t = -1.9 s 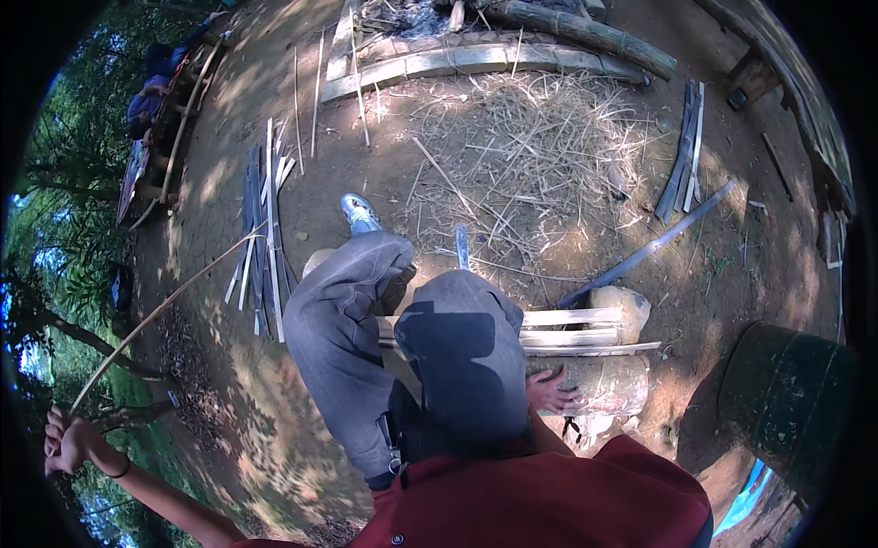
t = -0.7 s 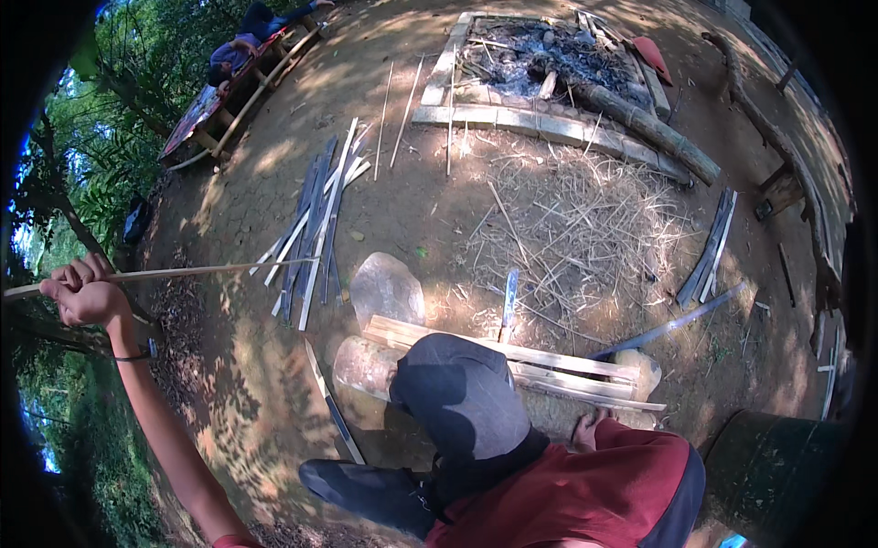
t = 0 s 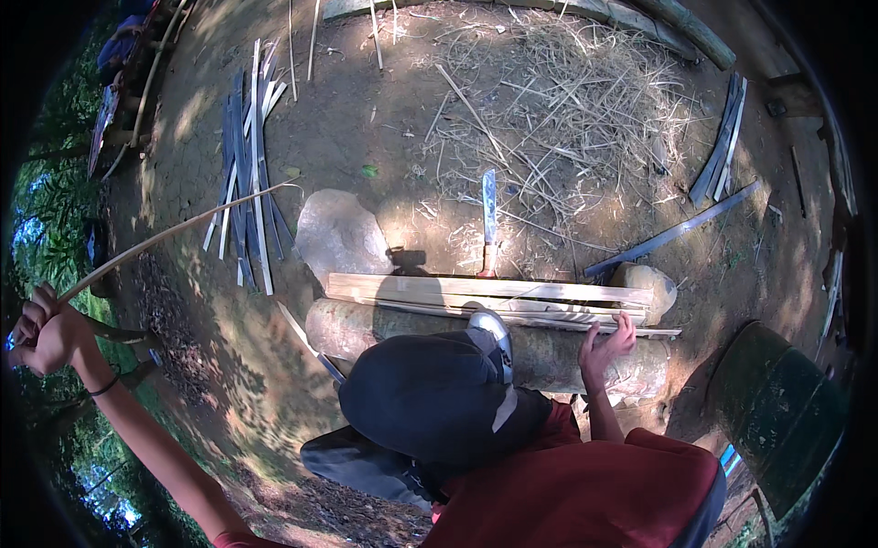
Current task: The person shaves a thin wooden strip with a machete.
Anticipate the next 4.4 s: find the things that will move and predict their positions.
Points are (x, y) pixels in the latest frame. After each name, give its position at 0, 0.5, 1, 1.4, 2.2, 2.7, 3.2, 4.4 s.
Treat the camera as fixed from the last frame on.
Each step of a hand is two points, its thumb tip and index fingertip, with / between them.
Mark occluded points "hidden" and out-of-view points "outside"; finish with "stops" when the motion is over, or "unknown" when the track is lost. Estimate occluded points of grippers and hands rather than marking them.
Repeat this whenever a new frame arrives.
thin wooden strip: (176, 230) (186, 185) (222, 137) (178, 132) (222, 138) (176, 179) (211, 165) (270, 133)
machete with orange handle: (490, 222) (494, 218) (491, 209) (500, 157) (280, 159) (258, 207) (228, 198) (307, 164)
right hand: (592, 318)/(608, 310) (490, 256)/(502, 252) (490, 228)/(500, 231) (533, 160)/(533, 181) (313, 208)/(325, 204) (282, 247)/(292, 233) (267, 253)/(276, 236) (323, 214)/(333, 201)

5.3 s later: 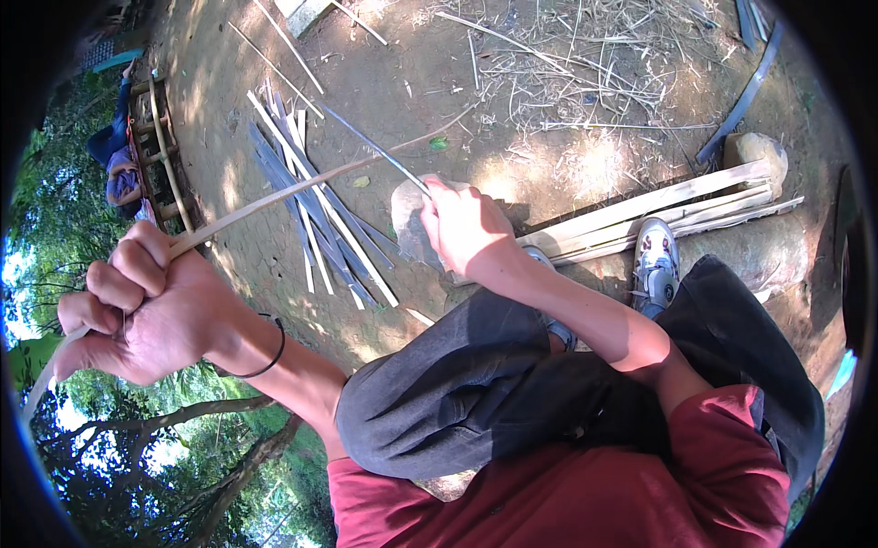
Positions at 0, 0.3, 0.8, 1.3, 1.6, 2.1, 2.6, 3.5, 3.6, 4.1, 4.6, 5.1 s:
thin wooden strip: (268, 200) (267, 201) (245, 213) (226, 208) (229, 211) (242, 226) (276, 193) (233, 185) (226, 196) (231, 225) (245, 220) (257, 204)
machete with orange handle: (398, 166) (362, 183) (424, 158) (360, 178) (336, 188) (362, 182) (358, 174) (343, 177) (329, 181) (335, 181) (400, 159) (403, 157)
left hand: (68, 388)/(111, 334) (76, 410)/(114, 328) (73, 396)/(114, 326) (58, 377)/(105, 328) (64, 405)/(108, 312) (82, 431)/(112, 321) (78, 442)/(109, 321) (48, 350)/(93, 301) (54, 371)/(99, 307) (72, 412)/(118, 326) (75, 410)/(116, 320) (66, 404)/(117, 309)
right hand: (426, 213)/(428, 192) (422, 226)/(426, 213) (443, 201)/(449, 189) (406, 235)/(412, 216) (396, 255)/(394, 217) (408, 243)/(410, 218) (417, 225)/(421, 208) (393, 230)/(398, 210) (379, 241)/(387, 223) (402, 231)/(404, 210) (426, 206)/(431, 190) (440, 200)/(445, 188)

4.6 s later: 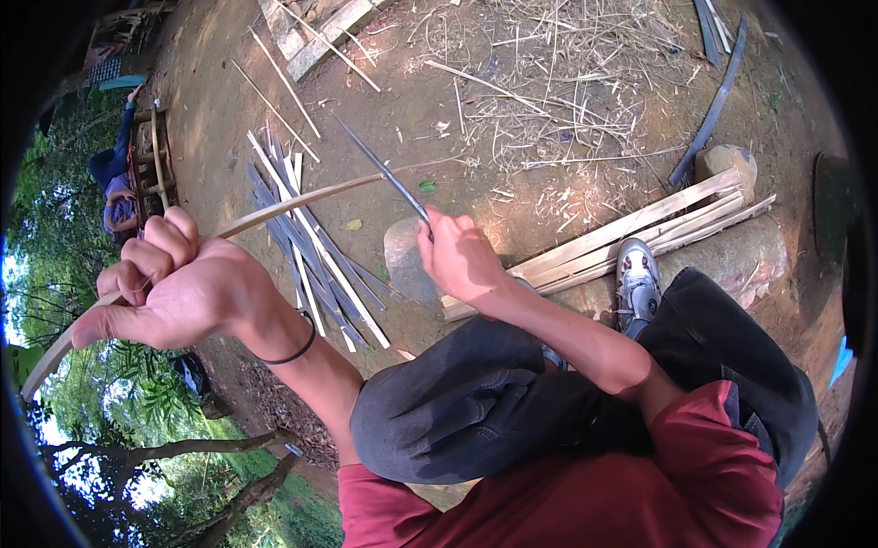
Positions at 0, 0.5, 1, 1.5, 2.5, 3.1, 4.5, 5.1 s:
thin wooden strip: (274, 210) (287, 196) (255, 177) (256, 196) (272, 226) (259, 233) (285, 219) (273, 233)
machete with orange handle: (398, 185) (400, 185) (376, 173) (355, 202) (341, 220) (411, 195) (356, 215) (317, 238)
left hand: (76, 356)/(137, 283) (70, 341)/(142, 270) (51, 306)/(114, 236) (63, 325)/(120, 258) (96, 396)/(146, 308) (97, 380)/(138, 308) (93, 388)/(149, 294) (97, 391)/(153, 311)
right hand: (421, 227)/(426, 213) (433, 224)/(437, 214) (411, 217)/(416, 213) (394, 246)/(401, 238) (400, 257)/(403, 238) (433, 232)/(435, 221) (409, 260)/(408, 239) (387, 279)/(386, 255)

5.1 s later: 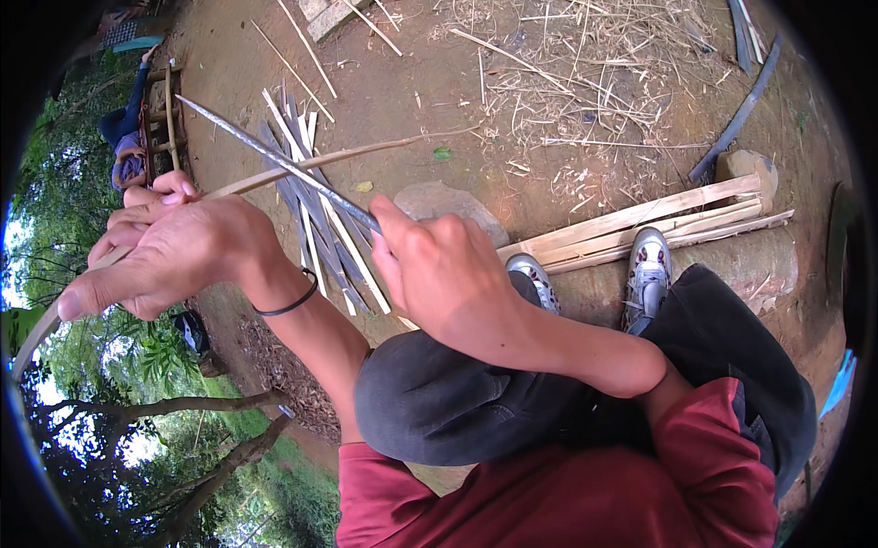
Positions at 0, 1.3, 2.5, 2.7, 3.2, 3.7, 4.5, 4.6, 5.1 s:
thin wooden strip: (274, 174) (242, 174) (142, 247) (141, 249) (266, 207) (265, 209) (298, 190) (292, 190) (310, 172)
machete with orange handle: (322, 189) (435, 145) (414, 149) (411, 150) (338, 205) (297, 218) (371, 183) (438, 166) (470, 159)
left hand: (71, 333)/(141, 252) (62, 299)/(132, 218) (66, 329)/(74, 163) (66, 330)/(70, 168) (93, 366)/(124, 266) (85, 380)/(135, 299) (84, 357)/(133, 296) (79, 356)/(131, 294) (77, 347)/(125, 284)
right hand: (393, 238)/(394, 213) (460, 183)/(464, 183) (441, 185)/(446, 189) (438, 185)/(444, 190) (389, 261)/(378, 210) (383, 270)/(377, 235) (427, 217)/(432, 205) (456, 205)/(460, 194) (474, 196)/(474, 185)

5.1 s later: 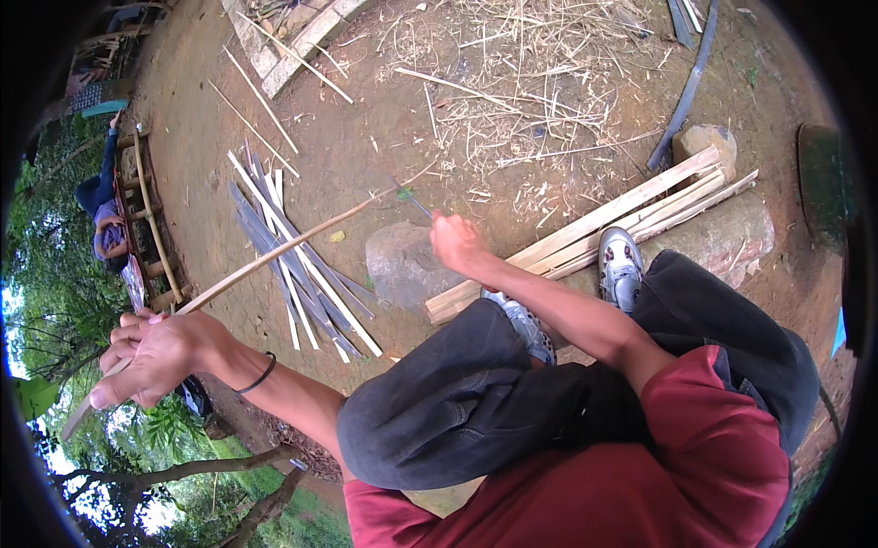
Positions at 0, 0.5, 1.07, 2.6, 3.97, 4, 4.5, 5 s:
thin wooden strip: (268, 256) (254, 279) (246, 267) (245, 152) (298, 284) (296, 283) (313, 311) (297, 265)
machete with orange handle: (418, 204) (403, 213) (413, 189) (274, 90) (430, 136) (432, 140) (419, 237) (465, 235)
left hand: (97, 434)/(128, 375) (104, 443)/(135, 375) (102, 430)/(137, 375) (61, 328)/(79, 273) (246, 352)/(246, 324) (240, 355)/(241, 324) (254, 352)/(284, 317) (223, 317)/(259, 292)
right hand: (428, 239)/(427, 228) (419, 236)/(420, 227) (437, 215)/(437, 209) (291, 144)/(317, 146) (415, 140)/(424, 149) (414, 149)/(424, 157) (396, 228)/(399, 240) (470, 251)/(480, 262)

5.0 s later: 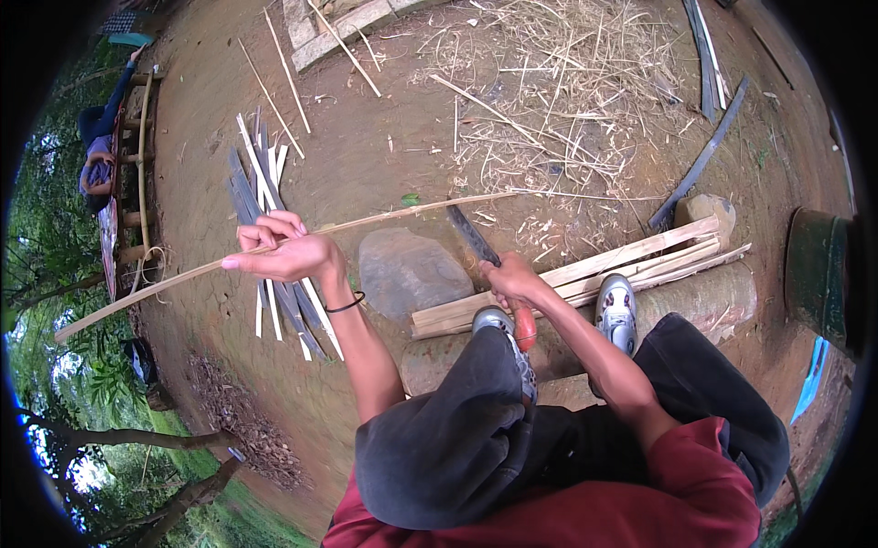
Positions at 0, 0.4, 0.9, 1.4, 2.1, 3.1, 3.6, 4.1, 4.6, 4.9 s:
thin wooden strip: (322, 232) (345, 178) (355, 158) (383, 187) (407, 193) (401, 200) (408, 200) (423, 205) (435, 197) (428, 192)
machete with orange handle: (483, 251) (499, 264) (462, 209) (418, 220) (453, 202) (423, 206) (439, 208) (412, 206) (478, 205) (450, 199)
left hand: (220, 268)/(269, 251) (226, 190)/(281, 184) (226, 167)/(290, 158) (243, 216)/(308, 204) (269, 233)/(341, 213) (265, 242)/(331, 220) (269, 247)/(330, 225) (279, 249)/(350, 227) (307, 219)/(372, 208) (300, 217)/(368, 208)
right hand: (484, 268)/(491, 281) (528, 291)/(534, 293) (478, 243)/(479, 259) (446, 263)/(456, 259) (469, 248)/(479, 241) (445, 250)/(458, 257) (458, 247)/(469, 252) (456, 253)/(466, 249) (490, 237)/(502, 235) (479, 244)/(487, 239)

